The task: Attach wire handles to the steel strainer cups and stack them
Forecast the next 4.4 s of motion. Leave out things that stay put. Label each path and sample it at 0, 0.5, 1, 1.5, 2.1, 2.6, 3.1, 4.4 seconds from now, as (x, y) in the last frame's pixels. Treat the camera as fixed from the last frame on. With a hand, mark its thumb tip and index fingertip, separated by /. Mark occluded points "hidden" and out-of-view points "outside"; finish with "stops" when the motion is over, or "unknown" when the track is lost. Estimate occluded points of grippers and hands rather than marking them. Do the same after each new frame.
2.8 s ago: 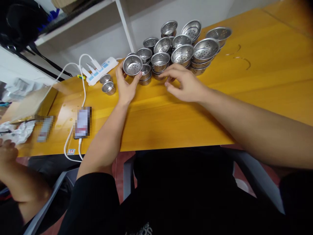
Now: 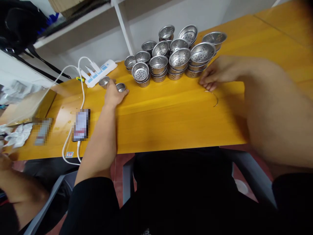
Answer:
steel strainer cup: (120, 88) (121, 88) (121, 87) (121, 77) (151, 87) (156, 91) stops
curved wire handle: (214, 95) (208, 106) (188, 100) (173, 92) (165, 76) (163, 82) (162, 89) (160, 90)
left hand: (126, 93)/(117, 82) (127, 93)/(117, 82) (132, 91)/(113, 79) (136, 81)/(116, 69) (156, 98)/(150, 75) (166, 105)/(156, 81) (162, 100)/(156, 85) (163, 102)/(158, 83)
right hand: (200, 83)/(199, 85) (209, 106)/(207, 101) (192, 103)/(197, 102) (173, 99)/(173, 93) (157, 79)/(163, 80) (155, 87)/(162, 87) (156, 90)/(159, 88) (153, 95)/(163, 89)

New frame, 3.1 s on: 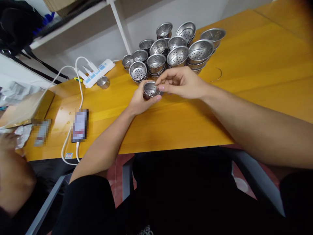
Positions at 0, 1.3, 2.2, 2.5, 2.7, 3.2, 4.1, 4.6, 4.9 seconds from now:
steel strainer cup: (151, 91) (152, 90) (149, 88) (150, 88) (150, 88) (130, 77) (126, 81) stops
steel strainer cup: (104, 82) (104, 82) (104, 82) (104, 82) (104, 82) (104, 82) (104, 82) (102, 83) (112, 80)
curved wire handle: (220, 76) (220, 76) (220, 76) (220, 76) (220, 76) (220, 76) (211, 79) (208, 78) (204, 81)
left hand: (160, 100)/(154, 85) (162, 101)/(156, 82) (157, 98)/(151, 79) (159, 98)/(151, 79) (160, 98)/(151, 78) (143, 90)/(126, 67) (131, 87)/(119, 77) (117, 90)/(107, 84) (116, 89)/(108, 85)
right hand: (153, 90)/(156, 88) (151, 95)/(160, 89) (154, 92)/(153, 94) (155, 92)/(156, 98) (155, 91)/(154, 98) (172, 69)/(163, 74) (209, 75)/(213, 80) (214, 71)/(212, 71) unknown

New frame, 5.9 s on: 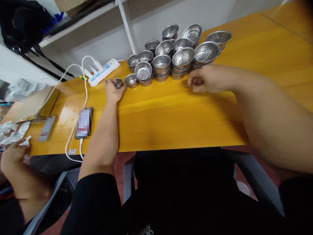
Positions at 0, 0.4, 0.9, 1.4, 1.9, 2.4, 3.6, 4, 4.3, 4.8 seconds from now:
steel strainer cup: (117, 84) (114, 70) (144, 79) (153, 86) (158, 85) stops
curved wire handle: (188, 85) (179, 81) (174, 70) (169, 73) (168, 78) (167, 78) (166, 85) (165, 85) (163, 84) (159, 86)
left hand: (127, 87)/(116, 83) (125, 73)/(104, 62) (152, 93)/(138, 71) (162, 95)/(151, 78) (167, 94)/(157, 76) (168, 98)/(158, 78) (165, 99)/(160, 80) (164, 99)/(161, 80) (163, 98)/(159, 78) (165, 95)/(158, 77)
right hand: (195, 88)/(191, 87) (181, 83)/(180, 85) (168, 75)/(171, 75) (163, 77)/(169, 76) (159, 81)/(165, 84) (158, 80)/(163, 82) (161, 94)/(167, 87) (164, 95)/(167, 88) (163, 90)/(162, 84) (163, 95)/(157, 92)

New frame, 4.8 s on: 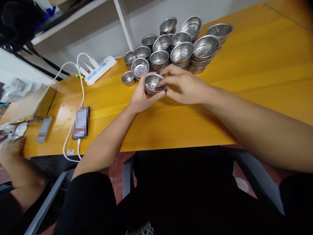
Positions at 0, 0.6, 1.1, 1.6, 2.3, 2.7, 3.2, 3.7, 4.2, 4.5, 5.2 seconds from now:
steel strainer cup: (140, 67) (140, 67) (140, 67) (140, 67) (140, 68) (134, 72) (132, 74) (127, 74) (131, 72) (130, 67) (138, 72)
steel strainer cup: (129, 78) (129, 78) (129, 78) (125, 80) (118, 80) stops
steel strainer cup: (154, 84) (117, 69) (125, 72) (122, 75) (114, 73) stops
tall stack of strainer cups: (204, 54) (204, 54) (204, 54) (204, 54) (200, 54) (206, 55) (220, 50) (222, 47) (227, 46) stops
tall stack of strainer cups: (220, 32) (220, 32) (220, 32) (220, 32) (214, 32) (221, 27) (234, 20) (229, 22) (236, 20) stops
left hand: (163, 94)/(156, 74) (129, 73)/(112, 60) (135, 78)/(118, 67) (129, 79)/(115, 70) (153, 89)/(145, 77) (143, 84)/(134, 78) (145, 86)/(135, 73) (142, 81)/(125, 66) (143, 81)/(128, 63) (139, 78)/(134, 68) (149, 85)/(141, 74)
right hand: (161, 93)/(155, 90) (163, 87)/(157, 78) (162, 90)/(158, 83) (163, 89)/(160, 85) (183, 70)/(188, 43) (196, 68)/(197, 41) (210, 66)/(216, 33) (202, 48)/(209, 17) (178, 72)/(180, 46) (177, 74)/(179, 49) (177, 72)/(179, 52)

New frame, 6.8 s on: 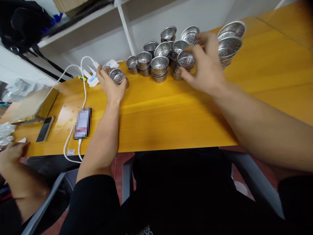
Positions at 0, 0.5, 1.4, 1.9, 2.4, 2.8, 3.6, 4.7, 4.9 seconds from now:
steel strainer cup: (186, 59) (190, 56) (190, 56) (190, 56) (190, 56) (190, 56) (190, 56) (190, 56) (191, 49)
short stack of strainer cups: (159, 76) (155, 77) (145, 83) (143, 77) (134, 74) stops
steel strainer cup: (159, 65) (154, 66) (137, 68) (157, 90) (145, 85) (151, 90) (155, 92) (148, 86) (149, 86)
curved wire handle: hidden hidden hidden hidden hidden (154, 90) (158, 92) (186, 93) (186, 93)
left hand: (126, 76)/(110, 69) (149, 91)/(144, 74) (140, 80)/(133, 72) (159, 101)/(155, 83) (154, 94)/(144, 77) (160, 101)/(153, 83) (163, 103)/(157, 87) (155, 96)/(146, 77) (154, 95)/(147, 75)
right hand: (178, 72)/(176, 54) (159, 98)/(159, 61) (157, 102)/(150, 88) (160, 92)/(156, 88) (160, 91)/(153, 82) (155, 99)/(153, 96) (154, 100)/(160, 96) (190, 67)/(187, 65) (193, 62)/(189, 59)

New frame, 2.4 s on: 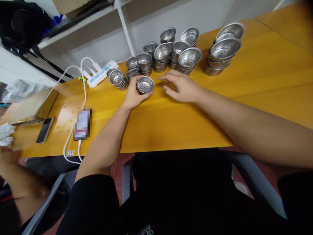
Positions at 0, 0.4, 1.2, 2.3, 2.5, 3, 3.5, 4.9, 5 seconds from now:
steel strainer cup: (190, 57) (190, 57) (190, 57) (189, 57) (190, 50) (154, 82) (154, 84) (147, 82) (148, 82)
steel strainer cup: (145, 86) (151, 91) (155, 92) (148, 87) (149, 87) (147, 90) stops
curved wire handle: hidden (154, 91) (158, 93) (186, 94) stops
left hand: (153, 94)/(144, 77) (160, 101)/(153, 83) (163, 103)/(157, 88) (155, 96)/(146, 78) (154, 96)/(147, 75) (157, 98)/(153, 73) (157, 99)/(154, 73) (151, 92)/(143, 74) (151, 93)/(144, 75)
right hand: (160, 91)/(153, 83) (155, 100)/(153, 97) (154, 101)/(160, 96) (189, 68)/(187, 65) (193, 63)/(189, 59) (160, 93)/(151, 85) (157, 95)/(153, 89) (166, 92)/(166, 89) (166, 91)/(166, 89)

